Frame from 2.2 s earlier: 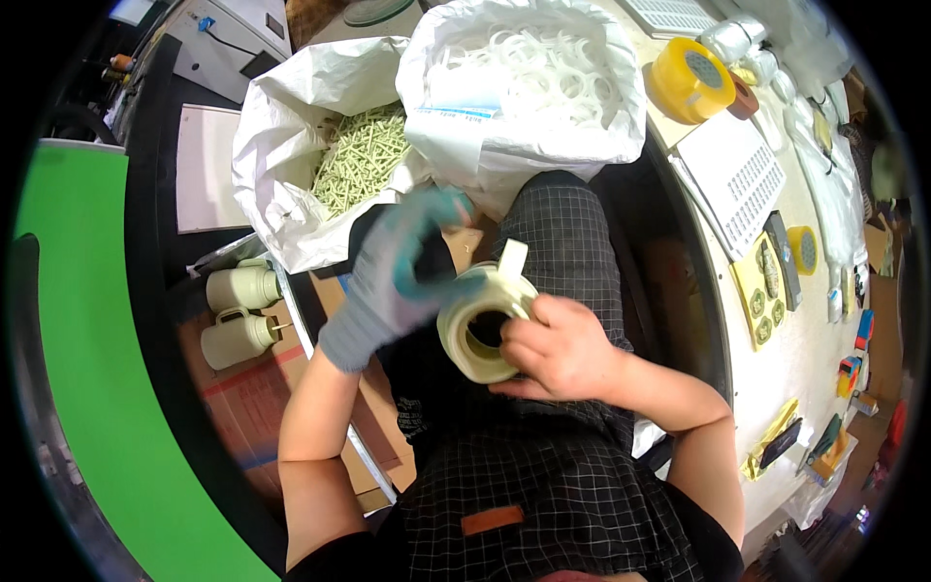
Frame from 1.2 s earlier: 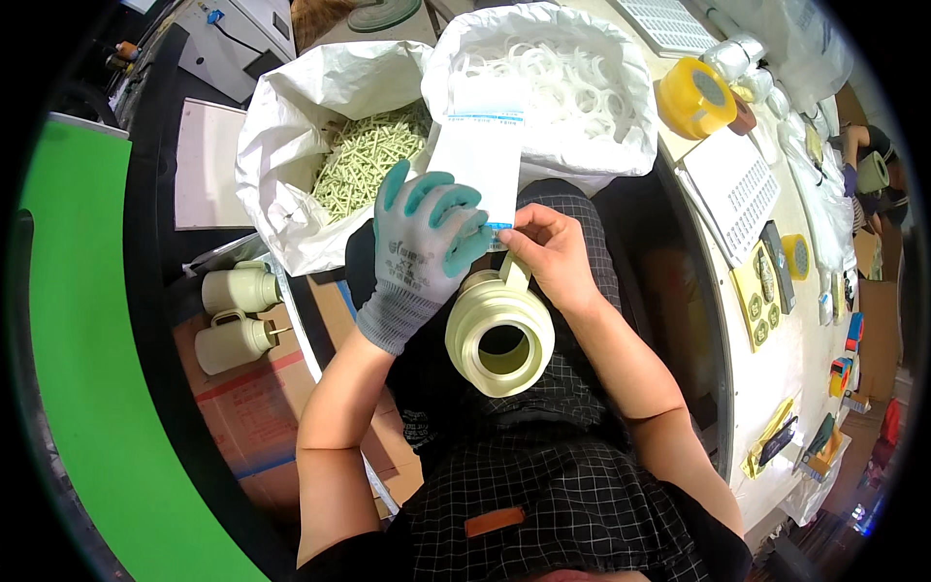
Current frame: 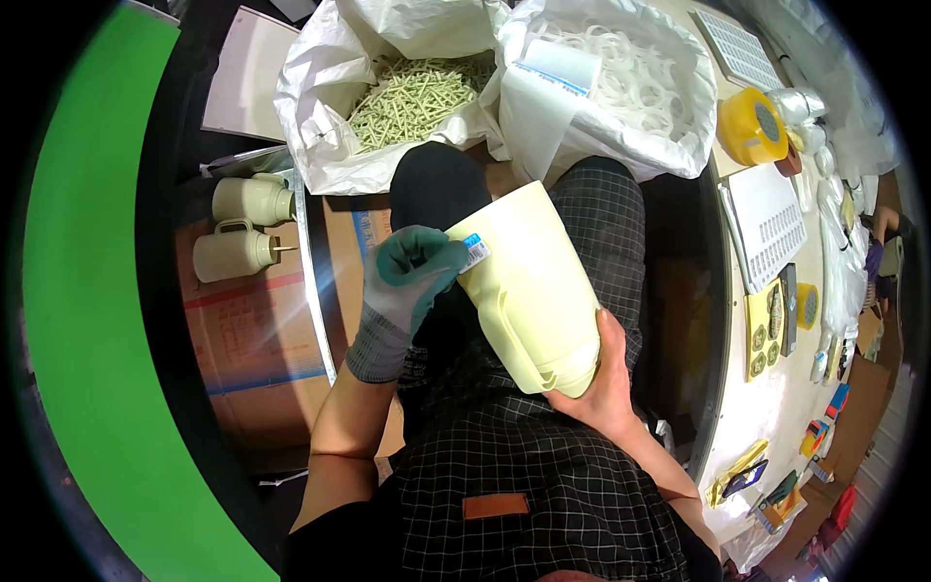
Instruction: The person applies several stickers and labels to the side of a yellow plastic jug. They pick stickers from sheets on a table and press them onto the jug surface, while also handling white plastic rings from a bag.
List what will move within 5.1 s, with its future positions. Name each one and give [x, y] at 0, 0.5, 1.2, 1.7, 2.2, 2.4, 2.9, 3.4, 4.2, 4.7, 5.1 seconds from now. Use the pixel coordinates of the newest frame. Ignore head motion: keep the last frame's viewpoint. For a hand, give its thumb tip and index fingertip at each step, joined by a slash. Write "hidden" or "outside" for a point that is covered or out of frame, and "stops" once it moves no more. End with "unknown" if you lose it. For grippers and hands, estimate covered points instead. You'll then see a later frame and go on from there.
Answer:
pale yellow plastic jug: [529, 288] [570, 282] [515, 269] [515, 269] [515, 269] [528, 260] [539, 276] [545, 273] [526, 266] [571, 239] [571, 239]
blue and white barcode sticker: [474, 250] hidden hidden hidden hidden hidden hidden hidden [564, 336] hidden hidden
clear brand text sticker: hidden hidden hidden [754, 236] [707, 222] [623, 246] [564, 262] [565, 260] hidden hidden hidden
green flower-shaped sticker: [758, 338] [758, 338] [758, 338] [758, 338] [758, 338] [758, 338] [758, 338] [758, 338] [747, 335] [741, 334] [745, 363]
small tape-wrapped knife: [774, 311] [774, 311] [773, 302] [749, 287] [706, 264] [677, 251] [609, 250] [625, 247] hidden hidden hidden
left hand: [458, 252]/[450, 244] [471, 281]/[469, 253] [639, 259]/[662, 216] [705, 282]/[736, 252] [670, 355]/[678, 319] [585, 325]/[603, 302] [552, 322]/[551, 300] [550, 315]/[556, 281] [558, 154]/[557, 111] [740, 324]/[747, 310] [727, 330]/[751, 310]
right hand: [543, 384]/[603, 307] [705, 310]/[702, 210] [767, 311]/[778, 300] [761, 251]/[763, 257] [715, 224]/[718, 245] [636, 247]/[643, 256] [582, 261]/[606, 257] [607, 247]/[636, 252] [750, 325]/[745, 334] [756, 337]/[761, 348] [762, 366]/[768, 375]

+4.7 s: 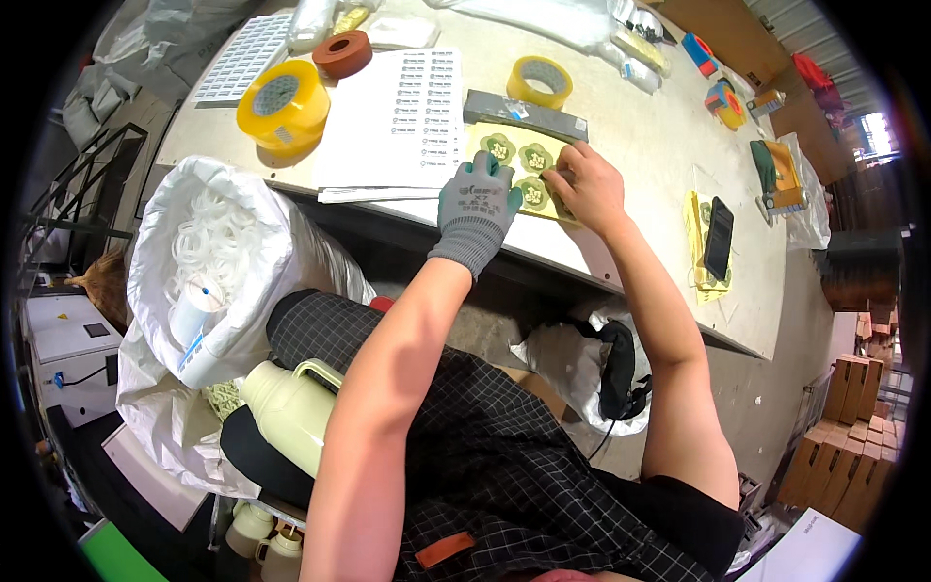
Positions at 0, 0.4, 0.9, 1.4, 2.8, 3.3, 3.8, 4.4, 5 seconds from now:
pale yellow plastic jug: [298, 415] [298, 415] [298, 415] [331, 424] outside outside outside hidden hidden
pale yellow plastic jug: [282, 557] [282, 557] [282, 557] [282, 557] [282, 557] [311, 570] [263, 546] [301, 488] [299, 471]
green flower-shaped sticker: [532, 194] [539, 245] [348, 420] [337, 433] hidden hidden hidden hidden hidden
small tape-wrapped knife: hidden hidden [313, 402] [298, 429] hidden hidden hidden [486, 172] [486, 172]
left hand: [515, 196]/[504, 177] [514, 218]/[508, 172] [460, 478]/[419, 448] [408, 460]/[346, 451] [285, 498]/[263, 516] [313, 544]/[308, 552] [288, 567]/[285, 571] [308, 468]/[281, 449] [351, 462]/[321, 456]
right hand: [545, 175]/[564, 171] [551, 225]/[578, 208] [328, 405]/[346, 368] [319, 425]/[322, 388] [443, 183]/[446, 138] [373, 365]/[342, 337] [309, 466]/[276, 428] [380, 439]/[369, 420] [336, 474]/[282, 443]

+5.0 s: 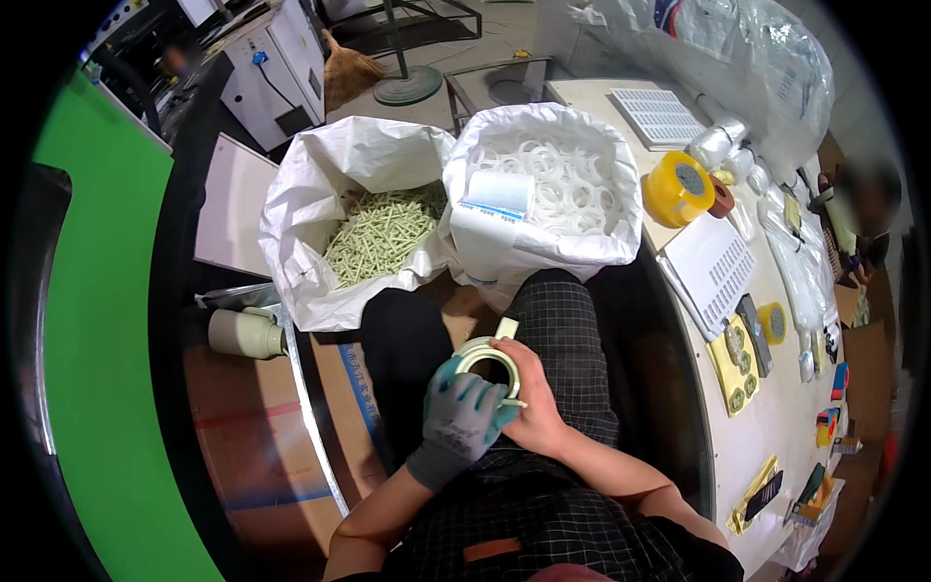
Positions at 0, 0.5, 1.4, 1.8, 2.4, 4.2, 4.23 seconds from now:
pale yellow plastic jug: [486, 372] [398, 275] [519, 353] [514, 360] [514, 360] [495, 382] [495, 382]
white roll strip of barcode labels: [487, 221] [487, 221] [487, 221] [487, 221] [487, 221] [486, 264] [484, 267]
white plastic ring: hidden hidden [530, 342] [518, 343] [512, 348] hidden hidden
left hand: [507, 408]/[495, 381] [445, 318]/[365, 273] [542, 401]/[535, 353] [524, 402]/[514, 370] [518, 386]/[506, 353] [458, 332]/[455, 325] [457, 339]/[455, 332]
right hand: [481, 403]/[495, 342] [442, 314]/[425, 247] [536, 389]/[545, 371] [532, 394]/[536, 367] [519, 414]/[533, 388] [525, 295]/[520, 296] [539, 299]/[534, 303]

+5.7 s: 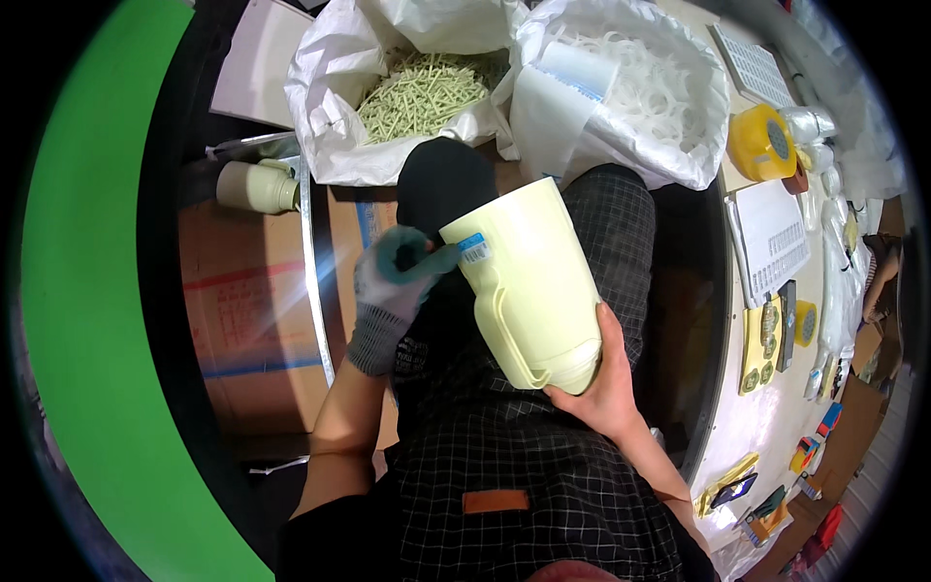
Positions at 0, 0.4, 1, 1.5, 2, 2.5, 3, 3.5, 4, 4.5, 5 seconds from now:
pale yellow plastic jug: [529, 285] [580, 309] [525, 274] [525, 274] [525, 274] [530, 279] [542, 282] [543, 280] [542, 281] [545, 273] [534, 279]
blue and white barcode sticker: [471, 247] hidden hidden hidden hidden hidden hidden hidden hidden hidden [562, 346]
clear brand text sticker: hidden hidden hidden hidden [744, 227] [579, 271] [569, 271] [575, 266] [568, 270] [561, 254] hidden
small tape-wrapped knife: [768, 326] [768, 326] [762, 302] [734, 293] [690, 282] [621, 266] [612, 266] [610, 263] [609, 264] [601, 264] [741, 379]
left hand: [444, 253]/[433, 234] [495, 312]/[491, 281] [659, 297]/[690, 260] [703, 293]/[737, 270] [699, 320]/[720, 291] [547, 325]/[553, 299] [551, 328]/[549, 307] [541, 323]/[552, 298] [542, 322]/[550, 297] [526, 213]/[524, 161] [595, 183]/[598, 138]
right hand: [553, 387]/[603, 302] [629, 260]/[643, 214] [762, 311]/[771, 310] [770, 263]/[772, 270] [753, 237]/[752, 259] [599, 269]/[615, 273] [586, 268]/[608, 272] [582, 267]/[608, 271] [584, 268]/[613, 268] [566, 274]/[591, 252] [738, 360]/[736, 368]

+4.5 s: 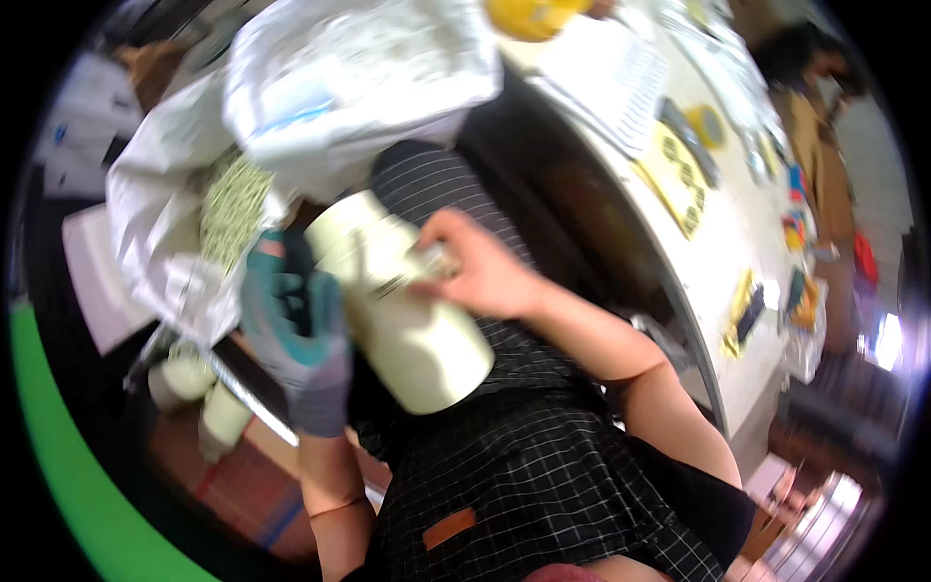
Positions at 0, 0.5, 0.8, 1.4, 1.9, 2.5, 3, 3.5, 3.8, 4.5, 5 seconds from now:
pale yellow plastic jug: [400, 303] [393, 318] [411, 271] [411, 271] [411, 271] [395, 311] [388, 300] [705, 64] [729, 44] stops
pale yellow plastic jug: [223, 419] [223, 419] [223, 419] [223, 419] [223, 419] [223, 419] [223, 419] [223, 419] [223, 419] [223, 416] [223, 443]
blue and white barcode sticker: hidden [458, 359] [494, 348] [494, 348] [494, 348] hidden hidden hidden hidden hidden hidden
green flower-shaped sticker: [689, 216] [689, 216] [689, 216] [682, 227] [570, 261] [400, 310] [364, 306] hidden hidden hidden hidden
small tape-wrapped knife: [436, 259] [687, 231] [709, 220] [720, 237] [634, 221] [401, 275] hidden hidden hidden hidden hidden
left hand: [331, 281]/[291, 243] [370, 195]/[341, 153] [664, 223]/[662, 193] [659, 232]/[673, 194] [586, 348]/[604, 318] [451, 378]/[399, 345] [408, 366]/[381, 347] [444, 330]/[431, 308] [395, 324]/[378, 305] [225, 400]/[235, 443] [256, 433]/[236, 452]
right hand: [409, 298]/[422, 253] [660, 216]/[664, 224] [695, 209]/[701, 216] [692, 231]/[708, 235] [585, 232]/[607, 222] [395, 288]/[426, 254] [446, 375]/[414, 327] [713, 97]/[736, 85] [643, 86]/[661, 73] [487, 222]/[494, 181] [383, 289]/[356, 262]

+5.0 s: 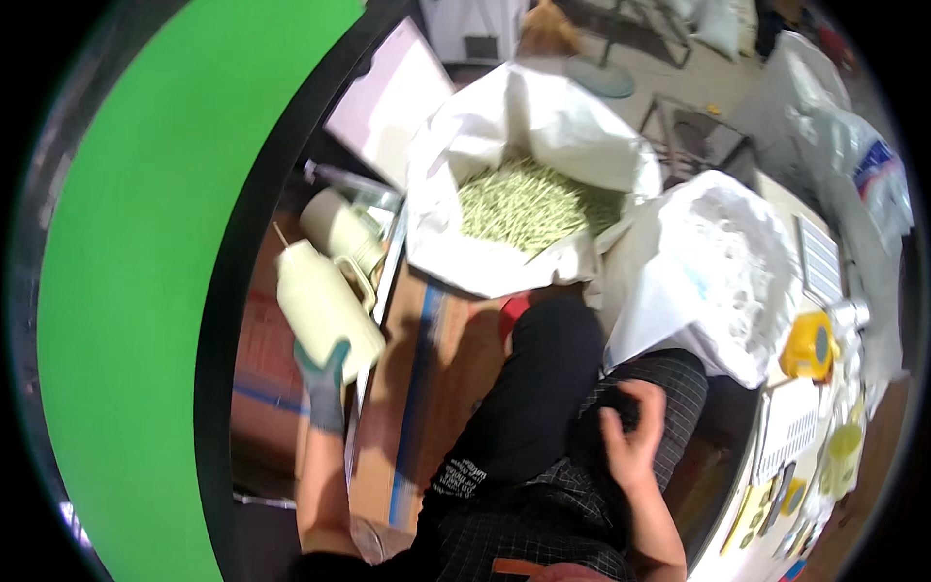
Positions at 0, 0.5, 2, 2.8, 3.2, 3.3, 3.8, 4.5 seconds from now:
pale yellow plastic jug: [329, 308] [660, 463] [564, 321] [630, 457] [629, 443] [638, 447] [610, 405] [634, 436]
white plastic ring: hidden hidden hidden [751, 296] [721, 302] [683, 367] hidden hidden
left hand: [356, 339]/[316, 320] [596, 475]/[585, 420] [555, 360]/[500, 336] [614, 501]/[647, 446] [606, 466]/[626, 412] [615, 461]/[626, 411] [574, 436]/[586, 412] [624, 439]/[632, 420]
right hand: [612, 418]/[628, 391] [620, 488]/[686, 404] [535, 353]/[555, 287] [742, 297]/[749, 295] [717, 306]/[721, 298] [675, 374]/[681, 359] [584, 467]/[608, 438] [600, 474]/[625, 468]

